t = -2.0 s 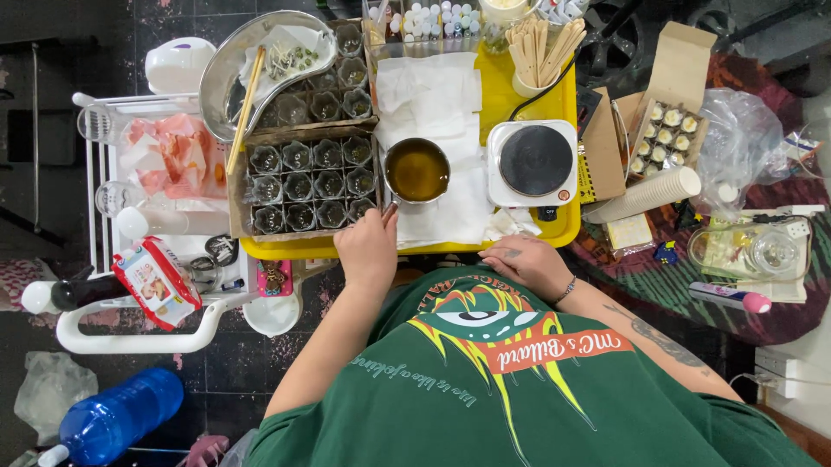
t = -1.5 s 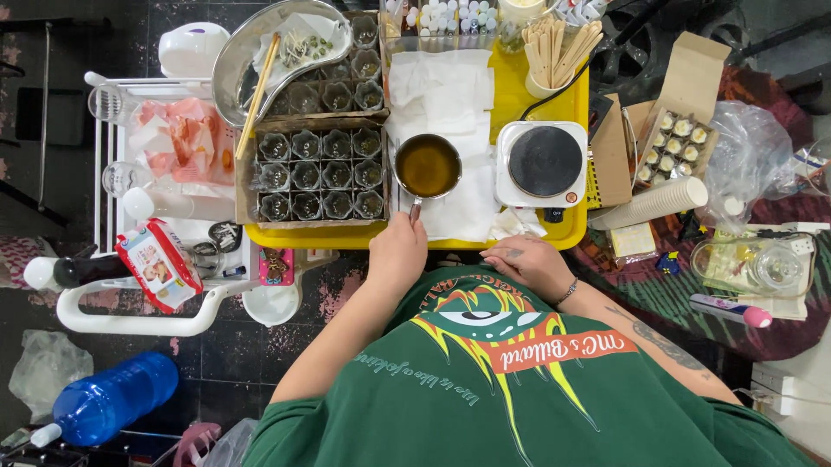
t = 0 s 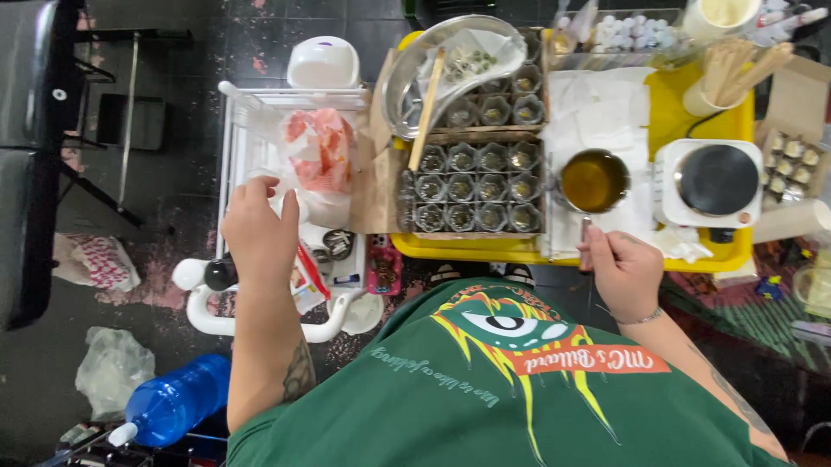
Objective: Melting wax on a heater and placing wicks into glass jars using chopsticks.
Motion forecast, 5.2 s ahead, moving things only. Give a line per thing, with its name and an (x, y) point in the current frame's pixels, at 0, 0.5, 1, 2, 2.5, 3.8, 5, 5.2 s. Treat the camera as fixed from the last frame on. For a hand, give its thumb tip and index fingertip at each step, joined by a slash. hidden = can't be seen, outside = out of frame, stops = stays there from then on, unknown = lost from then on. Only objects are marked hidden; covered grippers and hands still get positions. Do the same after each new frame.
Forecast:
white paper towel: hidden (313, 142) (294, 104) (545, 198) (534, 251) (557, 241) (749, 268) (742, 270)
white spray bottle: (316, 208) (316, 208) (316, 208) (316, 208) (316, 208) (319, 193) (679, 220) (678, 224)
left hand: (289, 192)/(275, 183) (313, 149)/(289, 127) (279, 109)/(273, 106) (509, 207)/(518, 187) (499, 228)/(506, 221) (317, 192)/(295, 159) (726, 227)/(733, 190) (727, 223)/(732, 190)
right hand: (594, 234)/(585, 245) (549, 247)/(549, 255) (552, 237)/(547, 244) (583, 214)/(577, 190) (620, 299)/(605, 271) (577, 245)/(566, 238) (773, 252)/(766, 233) (763, 251)/(753, 233)

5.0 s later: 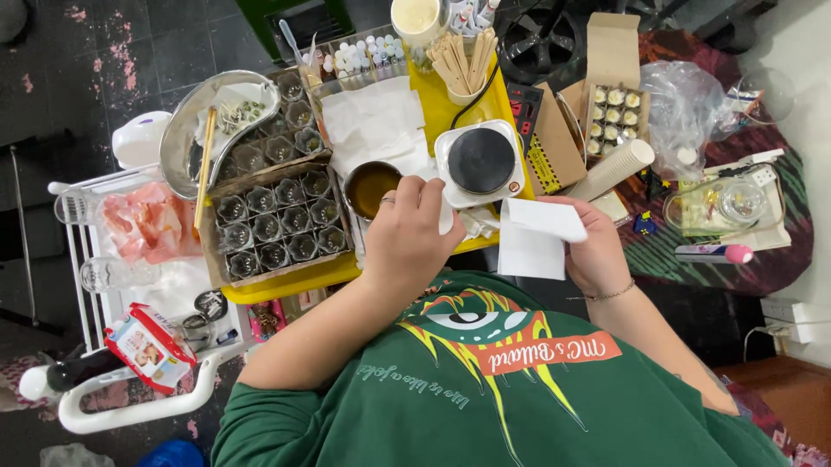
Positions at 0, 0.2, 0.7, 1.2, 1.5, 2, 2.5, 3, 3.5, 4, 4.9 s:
white paper towel: (536, 237) (533, 240) (534, 230) (414, 268) (373, 279) (347, 270) (340, 276) (285, 250) (370, 242) (457, 144) (583, 130)
white spray bottle: (444, 215) (447, 218) (445, 204) (448, 182) stops
left hand: (455, 219)/(440, 185) (455, 215)/(438, 186) (470, 231)/(428, 157) (381, 257)/(391, 223) (319, 253)/(339, 254) (329, 270)/(322, 255) (321, 271)/(325, 256) (284, 247)/(271, 236) (355, 248)/(377, 246) (469, 147)/(479, 122) (591, 130)/(587, 102)
right hand: (549, 217)/(541, 200) (543, 218)/(533, 203) (550, 199)/(536, 184) (448, 243)/(429, 228) (423, 255)/(400, 263) (365, 271)/(379, 253) (363, 273)/(357, 265) (401, 302)/(394, 288) (553, 213)/(548, 223) (612, 169)/(630, 160) (603, 186)/(622, 161)

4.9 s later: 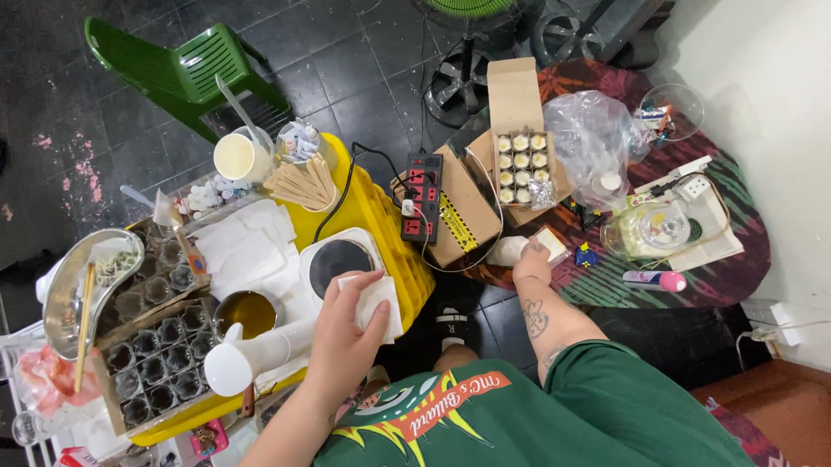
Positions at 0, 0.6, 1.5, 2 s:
white paper towel: (377, 306) (395, 322) hidden hidden
stack of paper cups in plastic sleeve: (512, 250) (539, 233) outside outside
left hand: (385, 305)/(379, 275) (405, 318)/(409, 292) (130, 405)/(45, 406) (162, 455)/(105, 414)
right hand: (516, 262)/(531, 234) (547, 257)/(560, 227) outside/(156, 418) (136, 415)/(157, 401)

